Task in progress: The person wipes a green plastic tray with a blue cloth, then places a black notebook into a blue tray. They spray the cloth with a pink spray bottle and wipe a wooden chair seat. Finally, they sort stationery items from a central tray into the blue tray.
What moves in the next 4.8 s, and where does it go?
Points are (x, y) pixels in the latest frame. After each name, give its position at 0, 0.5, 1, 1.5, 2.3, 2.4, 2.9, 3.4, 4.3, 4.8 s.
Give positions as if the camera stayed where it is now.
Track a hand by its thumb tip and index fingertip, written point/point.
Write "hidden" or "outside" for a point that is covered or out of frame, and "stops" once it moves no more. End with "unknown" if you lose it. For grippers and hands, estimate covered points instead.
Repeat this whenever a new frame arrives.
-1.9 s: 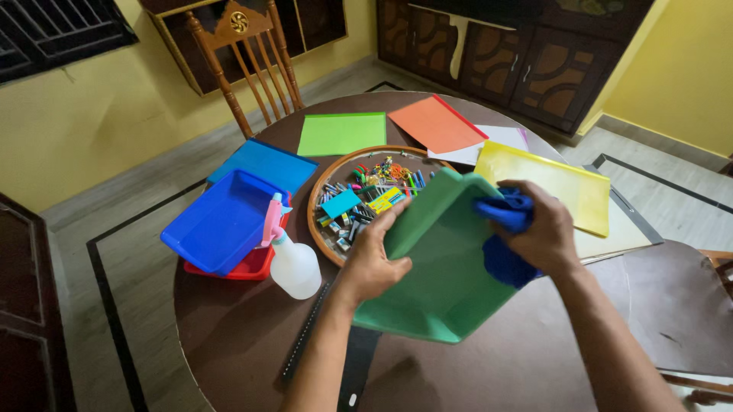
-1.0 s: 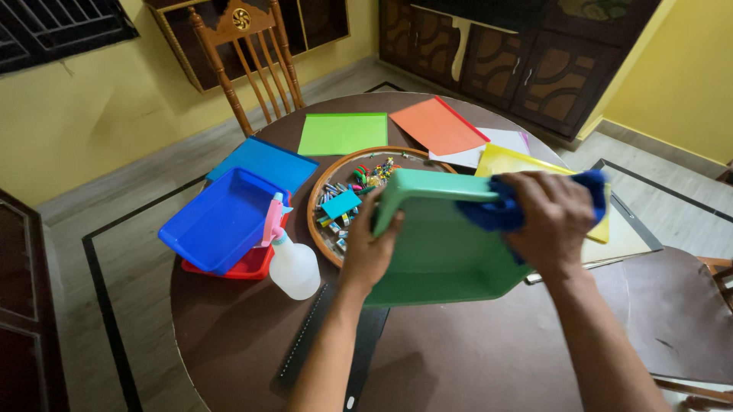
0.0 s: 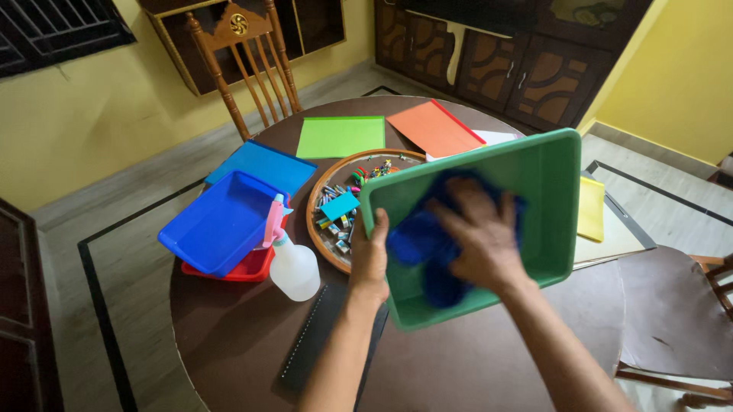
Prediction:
green plastic tray: (475, 225) (493, 224) (477, 269) (454, 259) (447, 252) (445, 255) (448, 248) (487, 261) (461, 254) (449, 273)
blue cloth: (449, 238) (441, 262) (443, 228) (525, 220) (508, 225) (500, 225) (527, 209) (446, 230) (480, 219) (485, 214)
left hand: (382, 207)/(383, 196) (389, 219)/(397, 210) (420, 237)/(403, 216) (404, 249)/(391, 218) (420, 250)/(407, 207) (426, 250)/(413, 205) (416, 246)/(399, 207) (449, 266)/(436, 213) (407, 250)/(397, 210) (429, 276)/(406, 215)
right hand: (456, 253)/(435, 203) (432, 264)/(418, 238) (447, 227)/(434, 188) (555, 200)/(565, 183) (532, 205)/(533, 178) (510, 211)/(515, 180) (544, 196)/(554, 177) (470, 236)/(465, 210) (501, 214)/(495, 188) (509, 222)/(494, 199)

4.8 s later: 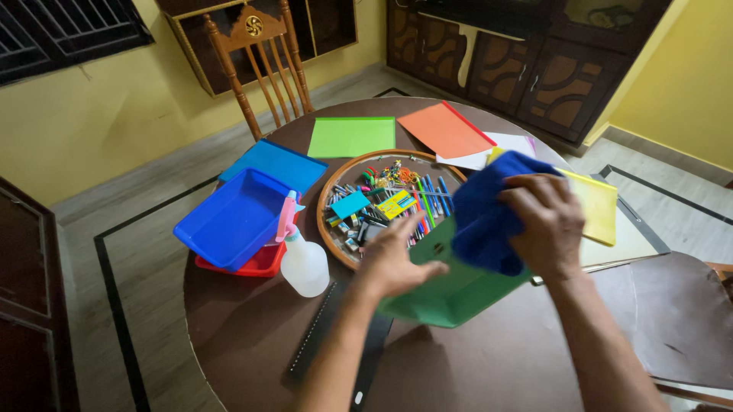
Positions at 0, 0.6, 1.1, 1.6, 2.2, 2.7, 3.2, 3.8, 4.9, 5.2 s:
green plastic tray: (458, 269) (459, 247) (460, 251) (464, 241) (470, 236) (456, 223) (428, 246) (455, 226) (457, 237) (467, 228)
blue cloth: (495, 212) (480, 200) (467, 206) (451, 239) (449, 259) (436, 273) (461, 209) (518, 241) (458, 233) (463, 197)
left hand: (438, 272)/(416, 212) (418, 227)/(402, 202) (415, 232)/(403, 209) (424, 229)/(403, 204) (442, 233)/(415, 200) (422, 220)/(399, 197) (423, 237)/(394, 198) (395, 218)/(371, 193) (390, 222)/(421, 219) (392, 220)/(425, 221)
right hand: (519, 220)/(504, 197) (489, 235)/(492, 188) (459, 237)/(464, 190) (438, 238)/(434, 216) (444, 242)/(446, 217) (423, 273)/(416, 246) (473, 223)/(470, 180) (519, 216)/(530, 209) (451, 251)/(460, 215) (460, 215)/(465, 174)

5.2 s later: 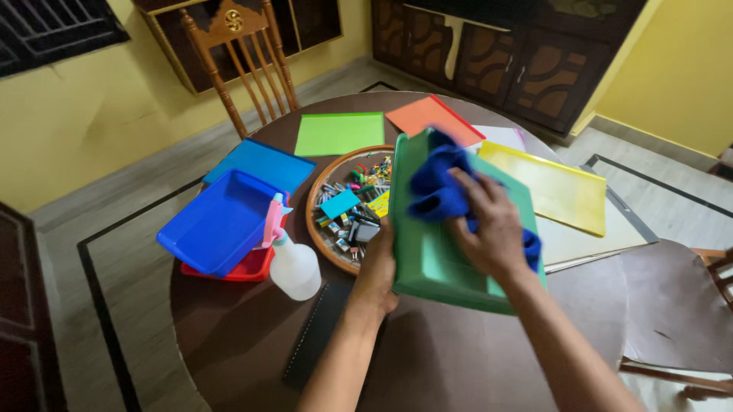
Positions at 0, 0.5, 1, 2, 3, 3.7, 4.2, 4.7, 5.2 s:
green plastic tray: (460, 225) (439, 218) (443, 210) (463, 203) (445, 206) (478, 264) (431, 267) (423, 226) (445, 290)
blue cloth: (456, 195) (439, 201) (443, 187) (542, 251) (465, 205) (480, 282) (538, 267) (401, 350) (545, 298)
left hand: (384, 219)/(417, 219) (398, 216)/(421, 210) (392, 194)/(433, 204) (368, 214)/(395, 212) (397, 204)/(420, 200) (404, 250)/(425, 243) (375, 255)/(379, 240) (355, 241)/(369, 233) (363, 273)/(383, 272)
right hand: (453, 213)/(457, 170) (436, 232)/(443, 190) (460, 213)/(460, 182) (566, 202)/(541, 199) (459, 231)/(466, 220) (430, 254)/(424, 237) (554, 225)/(559, 219) (430, 388)/(401, 354) (560, 304)/(561, 285)

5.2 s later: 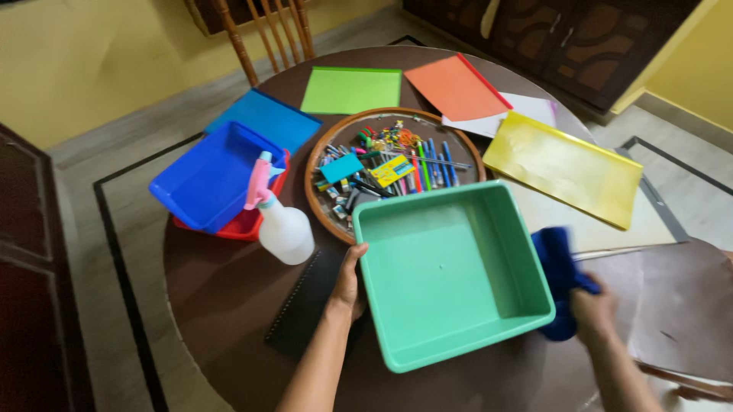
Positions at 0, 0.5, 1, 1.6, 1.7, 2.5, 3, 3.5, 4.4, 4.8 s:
green plastic tray: (450, 272) (476, 321) (478, 318) (504, 305) stops
blue cloth: (558, 283) (649, 239) (521, 217) (426, 226) (411, 237) (324, 314) (328, 296) (419, 269) (383, 366) (269, 232)
black spiral notebook: (318, 311) (318, 311) (318, 311) (318, 310) (314, 312) (307, 300) (255, 334) (220, 329) (236, 333) (311, 322)
left hand: (363, 244)/(387, 244) (393, 279)/(413, 287) (407, 285)/(401, 289) (335, 287)/(329, 283) (325, 288)/(318, 284) (325, 286)/(319, 285) (327, 296)/(316, 293) (303, 268)/(312, 271) (300, 266)/(302, 264) (308, 272)/(314, 275)
right hand: (573, 290)/(577, 271) (667, 256)/(674, 246) (545, 226)/(549, 210) (449, 230)/(452, 208) (428, 238)/(432, 217) (317, 351)/(322, 293) (344, 302)/(355, 258) (453, 262)/(449, 248) (403, 277)/(403, 272) (434, 265)/(407, 262)

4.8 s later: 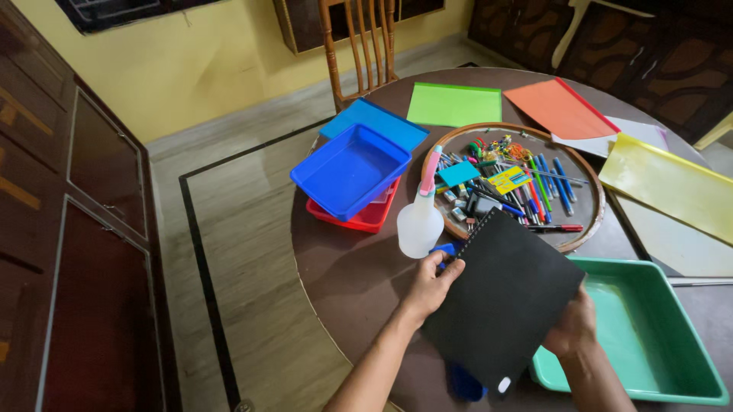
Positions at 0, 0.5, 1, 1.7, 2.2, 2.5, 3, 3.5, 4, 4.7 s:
black spiral notebook: (502, 300) (521, 273) (458, 170) (354, 142) (367, 179) (370, 183) (365, 183) (358, 175) (357, 182) (357, 182)
spray bottle with pink trigger: (421, 216) (421, 216) (421, 216) (421, 216) (421, 216) (421, 216) (421, 216) (421, 216) (421, 216) (440, 218)
left hand: (463, 262)/(462, 265) (479, 253)/(469, 221) (386, 143)/(398, 130) (326, 125)/(325, 119) (352, 168)/(349, 153) (358, 174)/(352, 158) (358, 176)/(353, 173) (370, 169)/(369, 168) (367, 155)/(369, 130) (442, 241)/(469, 203)
right hand: (573, 272)/(535, 267) (568, 266)/(562, 252) (509, 157)/(521, 135) (368, 134)/(387, 116) (386, 169)/(409, 165) (381, 178)/(414, 175) (365, 185)/(394, 174) (366, 178)/(372, 159) (395, 190)/(399, 193) (433, 249)/(437, 256)

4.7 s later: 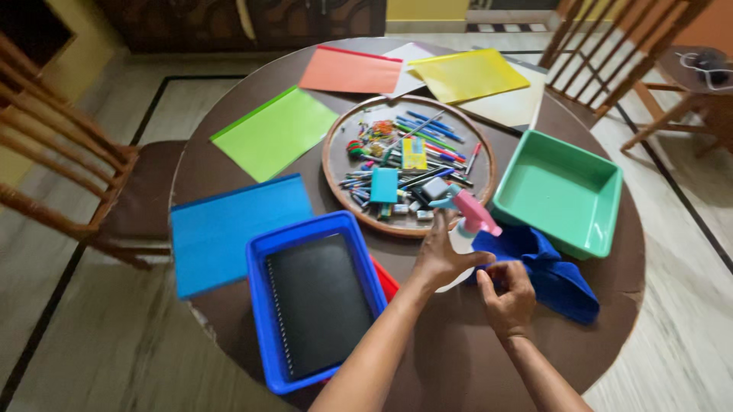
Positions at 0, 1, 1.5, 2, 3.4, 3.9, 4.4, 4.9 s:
blue cloth: (536, 269) (536, 269) (494, 257) (499, 232) (682, 136) (690, 97) (700, 66) (648, 26)
spray bottle with pink trigger: (458, 243) (457, 239) (456, 236) (462, 244) (705, 192) outside outside (699, 45)
left hand: (492, 259)/(453, 205) (490, 241)/(443, 187) (470, 235)/(447, 187) (473, 233)/(455, 185) (671, 163)/(648, 118) (703, 111)/(684, 68) (696, 87)/(676, 54) (647, 41)/(635, 15)
right hand: (480, 271)/(490, 272) (491, 257)/(530, 241) (478, 273)/(485, 253) (501, 243)/(505, 233) (667, 155)/(668, 145) (668, 115)/(666, 107) (673, 85)/(668, 79) (625, 48)/(619, 43)

